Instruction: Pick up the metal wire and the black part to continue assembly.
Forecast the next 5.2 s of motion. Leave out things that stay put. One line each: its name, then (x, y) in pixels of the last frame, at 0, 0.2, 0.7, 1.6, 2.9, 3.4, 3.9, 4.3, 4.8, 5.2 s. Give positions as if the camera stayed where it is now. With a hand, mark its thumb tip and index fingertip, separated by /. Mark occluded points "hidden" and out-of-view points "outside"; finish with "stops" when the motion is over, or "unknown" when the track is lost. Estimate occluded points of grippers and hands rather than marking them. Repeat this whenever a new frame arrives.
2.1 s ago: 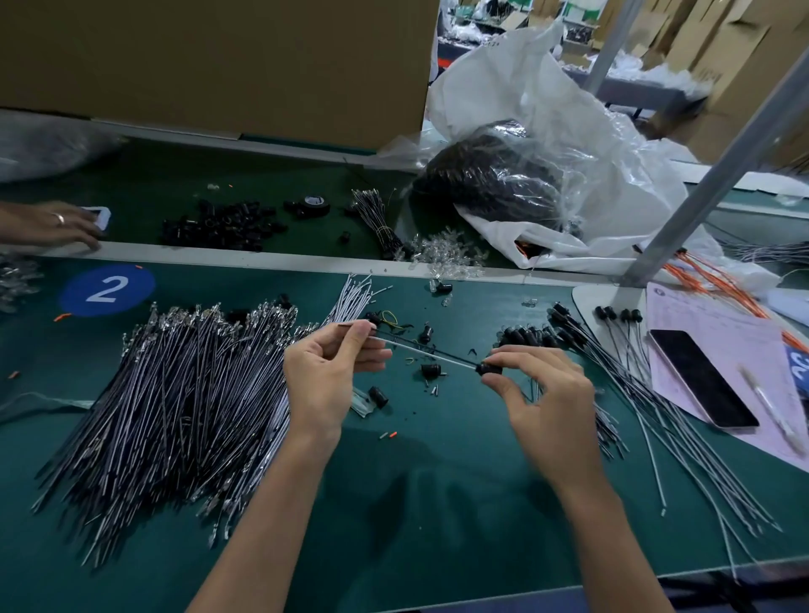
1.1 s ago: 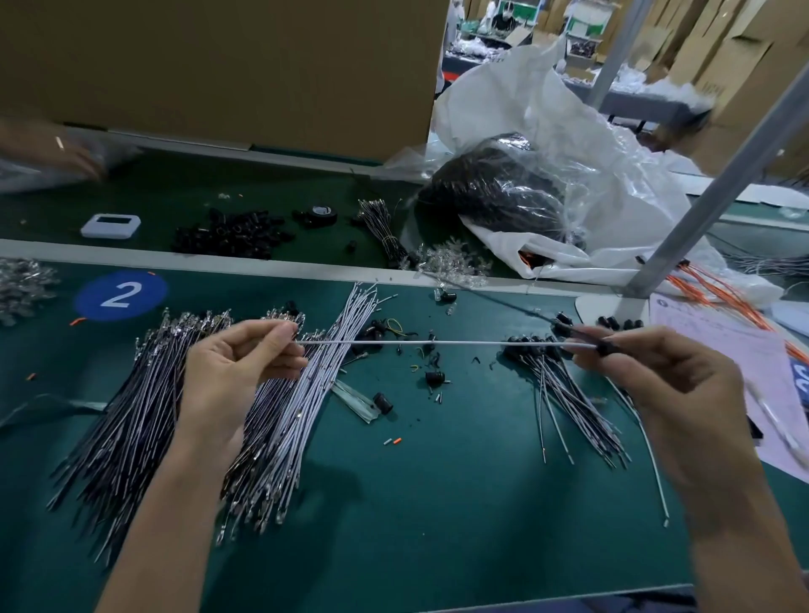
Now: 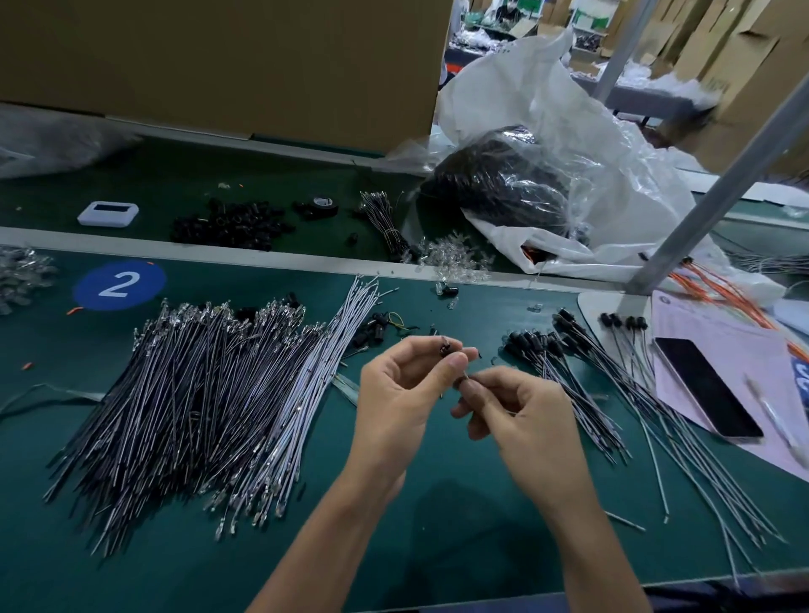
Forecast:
black socket with white and black wires: (446, 350) (456, 356) (462, 367) (461, 367) (459, 360) (460, 364) (446, 349) (446, 359) (463, 365) (452, 367)
left hand: (463, 359)/(460, 348) (472, 367)/(470, 358) (458, 354)/(464, 344) (459, 355)/(461, 344) (474, 375)/(473, 334) (471, 380)/(479, 336) (464, 364)/(466, 342) (459, 371)/(468, 358) (482, 376)/(485, 363) (471, 375)/(475, 359)
right hand: (461, 384)/(450, 390) (459, 376)/(452, 395) (464, 382)/(460, 384) (470, 377)/(459, 380) (454, 388)/(438, 399) (460, 395)/(442, 392) (458, 389)/(441, 393) (453, 386)/(453, 424) (462, 393)/(446, 414) (461, 391)/(452, 401)

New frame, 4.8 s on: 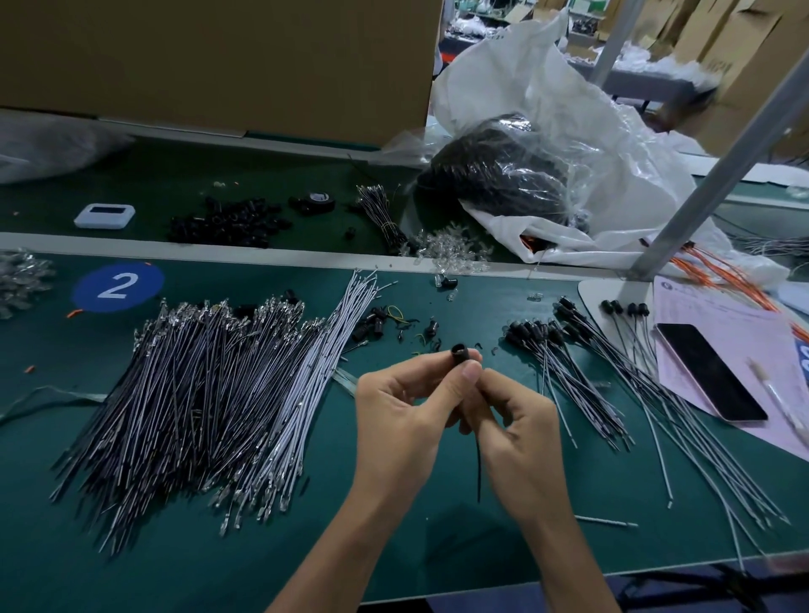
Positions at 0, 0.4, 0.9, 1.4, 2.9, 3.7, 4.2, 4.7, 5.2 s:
black socket with white and black wires: (460, 355) (450, 357) (447, 355) (446, 354) (444, 347) (460, 364) (459, 371) (451, 370) (446, 370)
left hand: (479, 365)/(482, 353) (468, 365)/(472, 349) (465, 364)/(467, 350) (465, 366)/(470, 357) (463, 356)/(467, 341) (457, 342)/(469, 336) (447, 346)/(458, 334) (442, 343)/(450, 329) (436, 345)/(449, 337)
right hand: (460, 383)/(445, 405) (459, 381)/(451, 392) (464, 378)/(454, 375) (466, 377)/(455, 376) (448, 375)/(443, 373) (456, 384)/(466, 372) (457, 386)/(467, 384) (452, 385)/(458, 386) (446, 382)/(450, 379)

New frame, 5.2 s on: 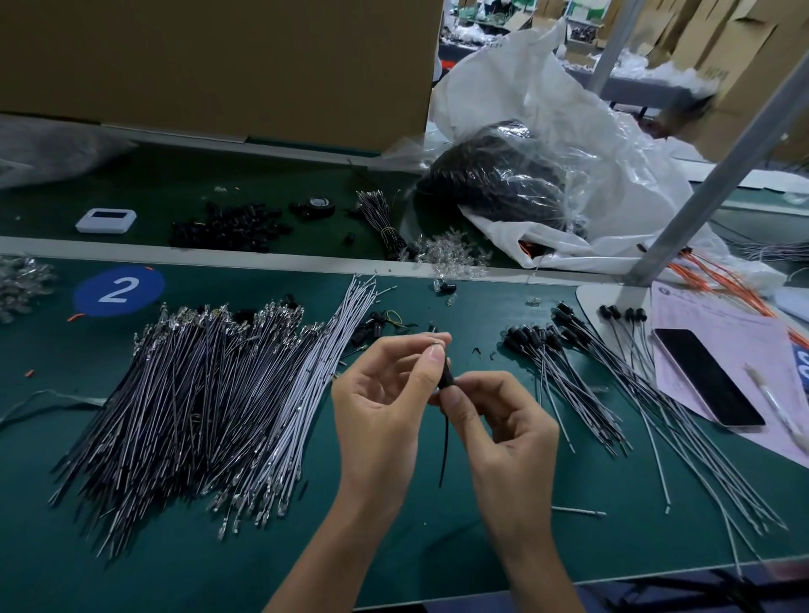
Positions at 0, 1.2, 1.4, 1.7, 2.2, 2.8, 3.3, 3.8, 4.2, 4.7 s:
black socket with white and black wires: (444, 375) (448, 359) (453, 361) (449, 362) (454, 364) (452, 363) (422, 330) (411, 326) (418, 329) (429, 341)
small clear plastic insert: hidden hidden hidden hidden hidden hidden hidden (450, 299) (427, 314) (430, 327)
left hand: (434, 350)/(446, 342) (462, 381)/(466, 349) (466, 381)/(466, 343) (469, 378)/(468, 343) (467, 378)/(470, 343) (465, 389)/(468, 355) (423, 341)/(425, 335) (414, 333)/(413, 323) (418, 336)/(415, 324) (428, 348)/(427, 334)
right hand: (444, 387)/(448, 384) (454, 382)/(449, 377) (454, 386)/(448, 381) (454, 388)/(452, 381) (453, 387)/(453, 397) (441, 403)/(444, 419) (474, 303)/(460, 301) (452, 296)/(456, 301) (430, 305)/(430, 310) (434, 317)/(436, 323)

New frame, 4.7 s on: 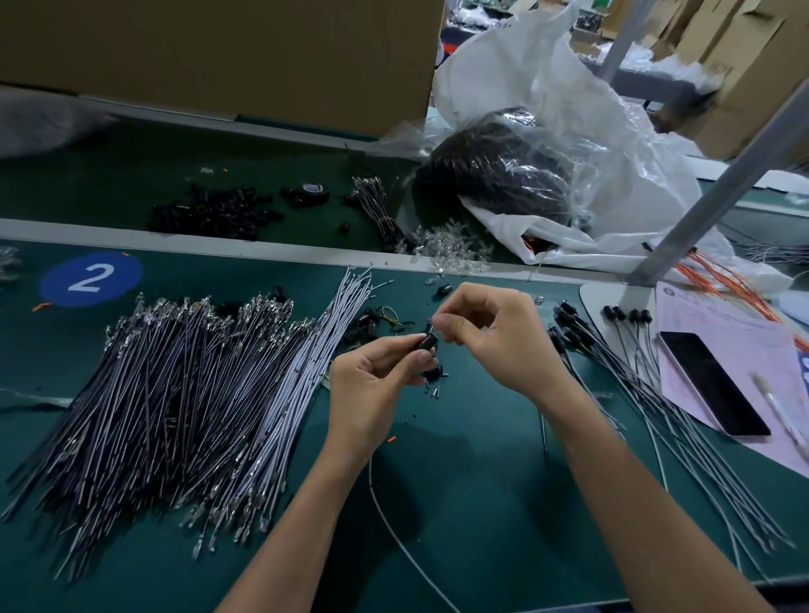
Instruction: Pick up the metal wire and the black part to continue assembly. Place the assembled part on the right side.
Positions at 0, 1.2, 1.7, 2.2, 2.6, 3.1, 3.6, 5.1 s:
small clear plastic insert: (430, 329) (432, 326) (446, 316) (432, 330) (440, 336) (434, 331) (434, 339) hidden
left hand: (426, 351)/(426, 336) (424, 345)/(426, 334) (420, 342)/(420, 329) (423, 346)/(426, 332) (426, 351)/(430, 336) (425, 350)/(427, 335) (425, 355)/(430, 336) (329, 348)/(317, 352)
right hand: (434, 318)/(436, 324) (437, 315)/(445, 328) (451, 319)/(445, 302) (446, 330)/(429, 321) (448, 336)/(444, 336) (441, 334)/(441, 335) (433, 343)/(435, 343) (444, 343)/(433, 339)

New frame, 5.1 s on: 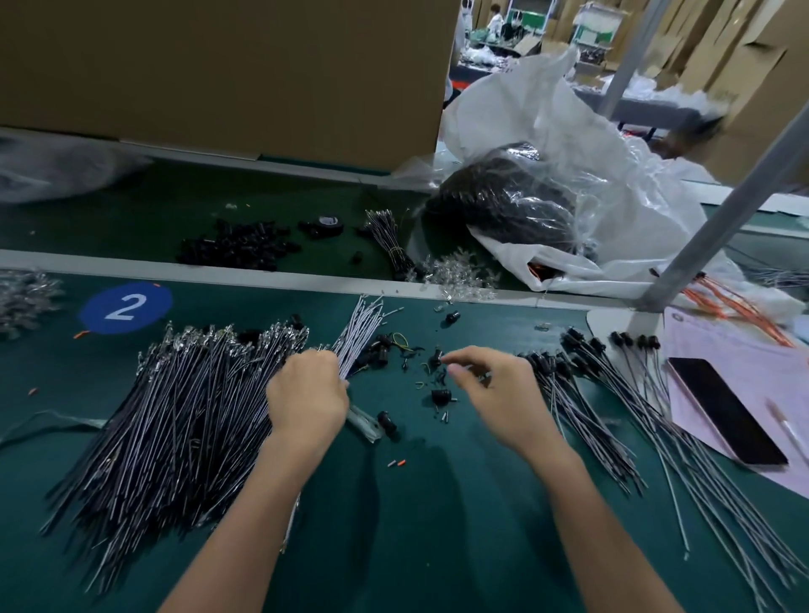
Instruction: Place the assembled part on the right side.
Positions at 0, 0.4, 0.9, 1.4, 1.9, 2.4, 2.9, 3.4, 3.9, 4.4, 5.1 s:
long white wire with metal terminal: hidden (340, 352) (554, 359) (691, 392) (603, 443) (503, 460) (510, 478) (511, 481) (537, 464) (530, 452) (519, 448)
short black wire with metal terminal: hidden hidden hidden hidden (344, 347) (454, 404) (467, 430) (484, 441) (507, 431) (498, 421) (494, 423)
black plastic socket: (441, 397) (441, 397) (441, 397) (441, 397) (441, 397) hidden hidden hidden (443, 388) (418, 363) (458, 393)
left hand: (342, 373)/(330, 377) (339, 348)/(332, 358) (310, 377)/(301, 364) (282, 389)/(275, 401) (342, 359)/(347, 351) (448, 404)/(453, 388) (442, 394)/(438, 387) (462, 409)/(464, 405) (448, 385)/(442, 377) (412, 365)/(419, 353) (455, 390)/(463, 376)
right hand: (451, 369)/(441, 364) (433, 364)/(420, 365) (578, 312)/(557, 307) (731, 332)/(712, 323) (571, 351)/(565, 337) (468, 422)/(456, 427) (471, 446)/(463, 442) (473, 440)/(472, 427) (500, 428)/(499, 427) (490, 418)/(488, 420) (480, 410)/(476, 415)

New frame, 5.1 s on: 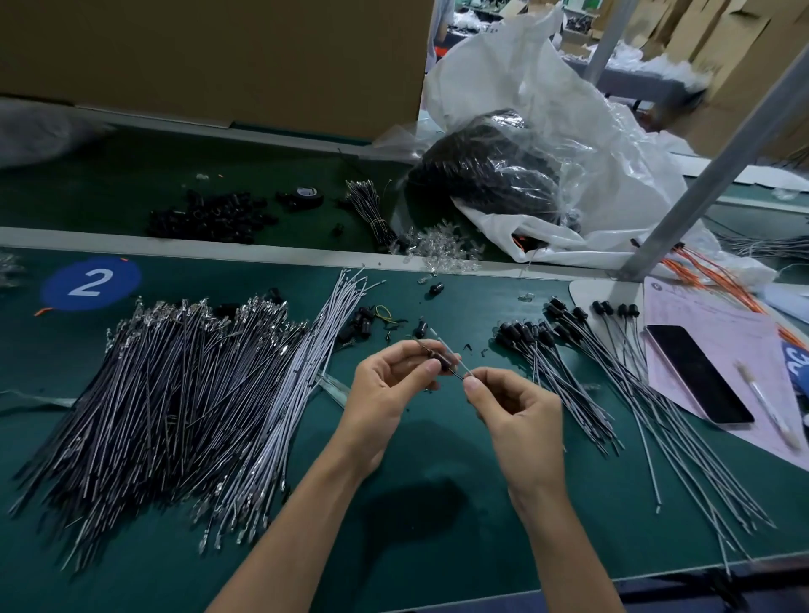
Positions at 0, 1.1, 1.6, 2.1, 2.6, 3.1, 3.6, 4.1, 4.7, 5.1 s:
long white wire with metal terminal: (502, 413) (486, 412) (474, 405) (462, 387) (438, 385) (481, 345) (495, 410) (453, 483) (481, 487) (481, 493)
short black wire with metal terminal: (478, 391) (435, 369) (436, 368) (439, 368) (411, 366) (611, 353) (532, 391) (466, 424) (464, 412) (462, 412)
black plastic socket: (441, 361) (410, 347) (426, 358) (435, 366) (459, 401) (650, 367) (483, 361) (438, 350) (444, 362) (441, 374)
left hand: (438, 359)/(446, 345) (398, 348)/(397, 332) (411, 354)/(407, 335) (417, 348)/(428, 345) (311, 312)/(321, 308) (310, 332)/(314, 323) (501, 378)/(501, 354) (461, 361)/(453, 336) (469, 375)/(457, 361) (448, 352)/(447, 344)
right hand: (464, 379)/(460, 383) (451, 384)/(445, 383) (436, 375)/(440, 371) (426, 371)/(435, 358) (447, 413)/(459, 406) (624, 373)/(643, 365) (477, 390)/(493, 349) (446, 391)/(439, 396) (448, 379)/(431, 394) (442, 390)/(432, 384)

